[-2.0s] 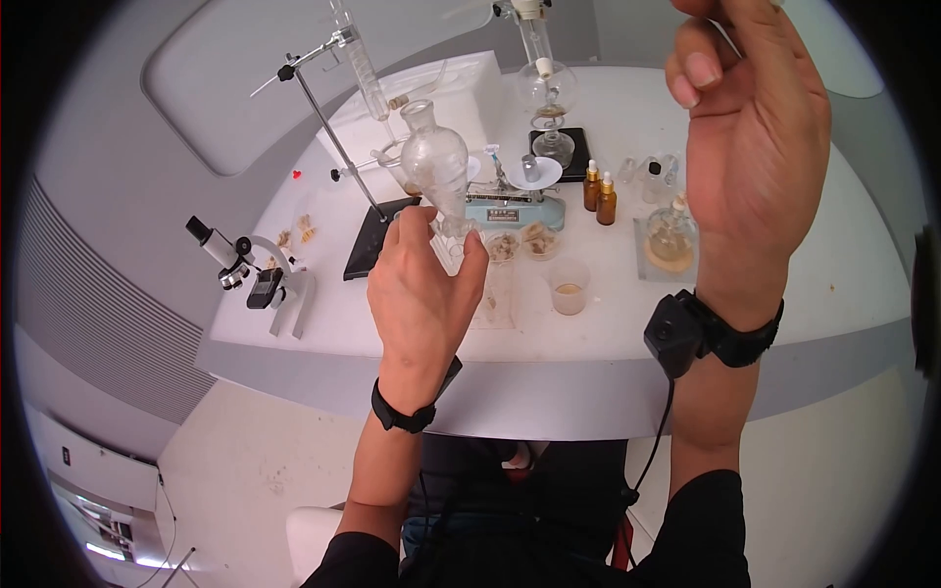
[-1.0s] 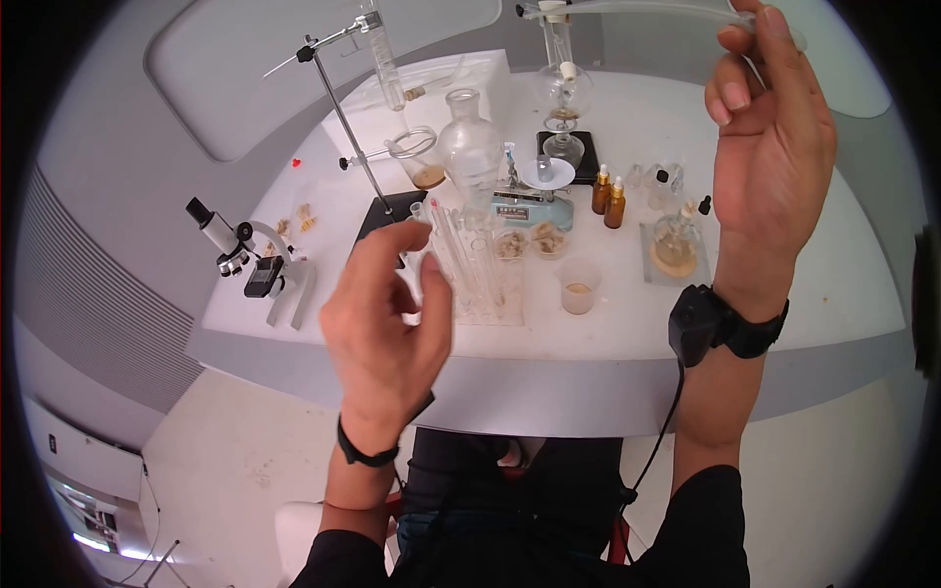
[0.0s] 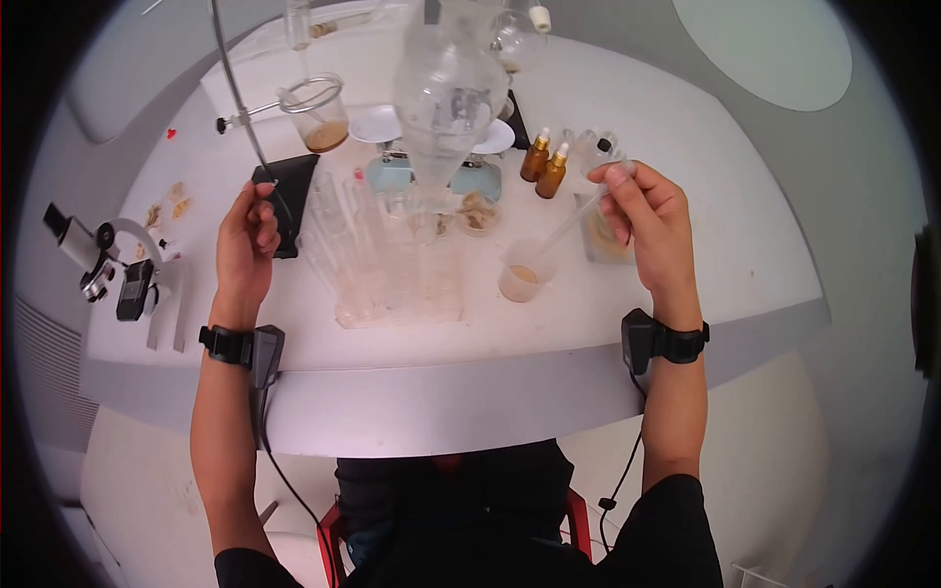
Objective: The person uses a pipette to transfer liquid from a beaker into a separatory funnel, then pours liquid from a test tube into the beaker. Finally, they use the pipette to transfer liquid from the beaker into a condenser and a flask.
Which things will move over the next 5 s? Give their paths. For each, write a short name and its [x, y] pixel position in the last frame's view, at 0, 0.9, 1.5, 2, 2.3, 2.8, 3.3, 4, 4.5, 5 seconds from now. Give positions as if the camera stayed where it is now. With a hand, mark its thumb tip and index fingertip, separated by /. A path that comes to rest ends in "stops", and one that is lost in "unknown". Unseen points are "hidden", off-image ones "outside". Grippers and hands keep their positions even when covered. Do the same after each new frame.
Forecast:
clear plastic pipette: [579, 213] [555, 228] [544, 232] [539, 232] stops
right hand: [614, 170]/[594, 179] [561, 201]/[557, 210] [568, 191]/[558, 198] [562, 192]/[551, 195] [561, 192]/[552, 195] [561, 193]/[553, 197] [563, 189]/[559, 193] [559, 187]/[550, 190] stops

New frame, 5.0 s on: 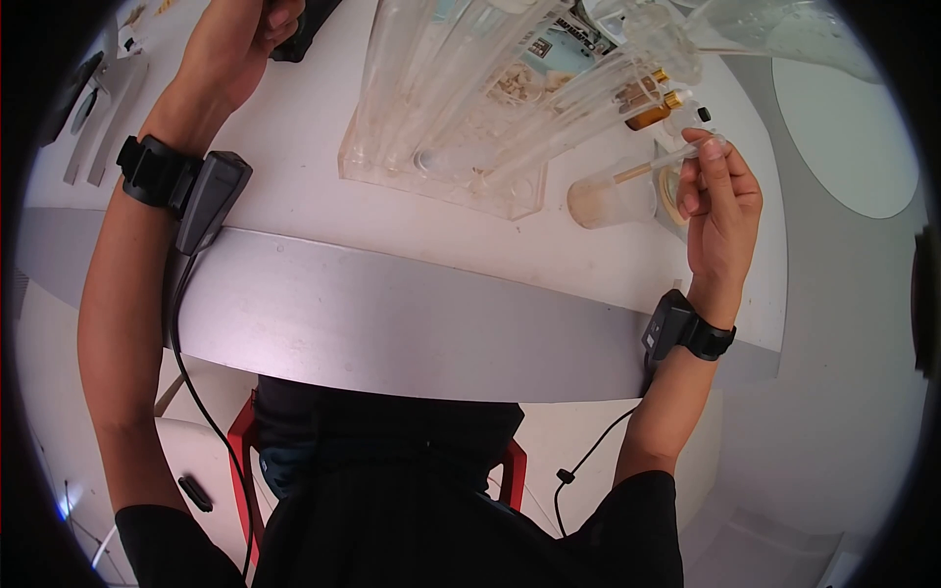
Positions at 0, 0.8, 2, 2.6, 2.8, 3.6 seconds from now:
clear plastic pipette: [650, 166] hidden [761, 164] hidden hidden hidden

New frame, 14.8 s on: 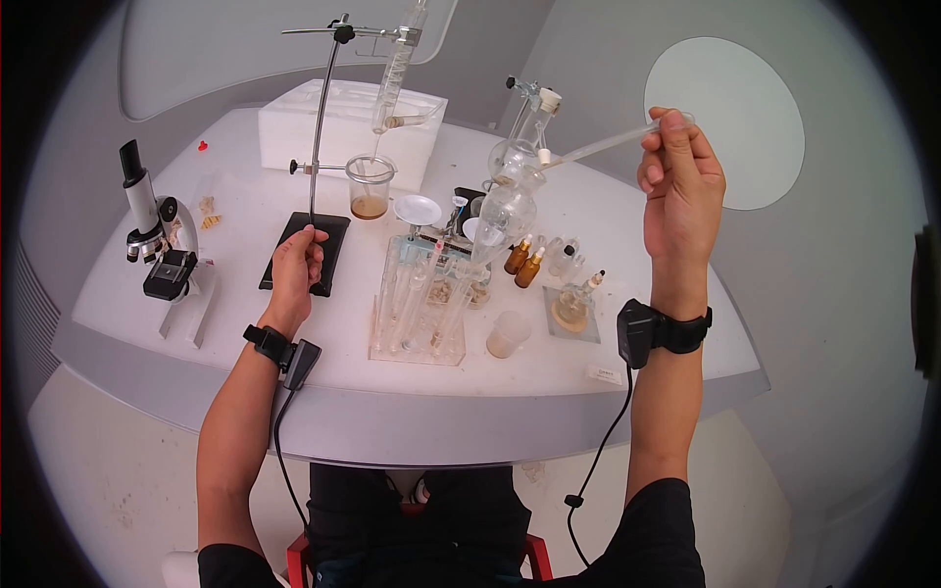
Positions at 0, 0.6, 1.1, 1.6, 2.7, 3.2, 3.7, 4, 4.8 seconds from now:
clear plastic pipette: [613, 141] [615, 141] [617, 141] [621, 140] [619, 147] [590, 239] [549, 289] [539, 305] [529, 310]
right hand: [677, 116]/[653, 113] [679, 117]/[655, 113] [680, 115]/[657, 113] [682, 118]/[659, 112] [683, 130]/[654, 126] [639, 215]/[617, 213] [573, 269]/[563, 272] [553, 286]/[547, 290] [540, 292]/[538, 296]

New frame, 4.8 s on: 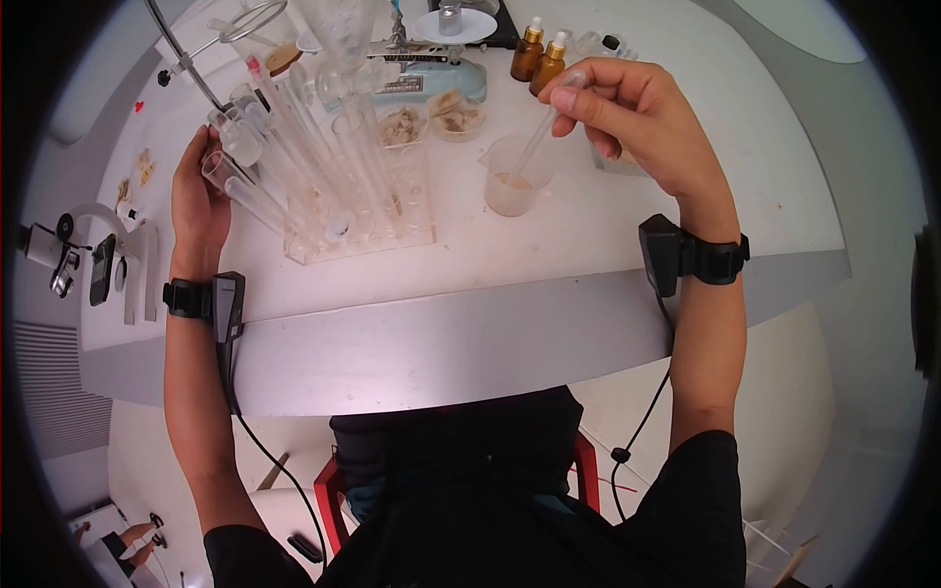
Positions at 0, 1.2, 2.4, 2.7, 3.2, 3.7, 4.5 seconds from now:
right hand: [556, 94]/[558, 106] [557, 95]/[550, 102] [555, 93]/[549, 100] [553, 92]/[551, 100] [552, 96]/[546, 97] [554, 94]/[539, 95] [553, 95]/[539, 96]

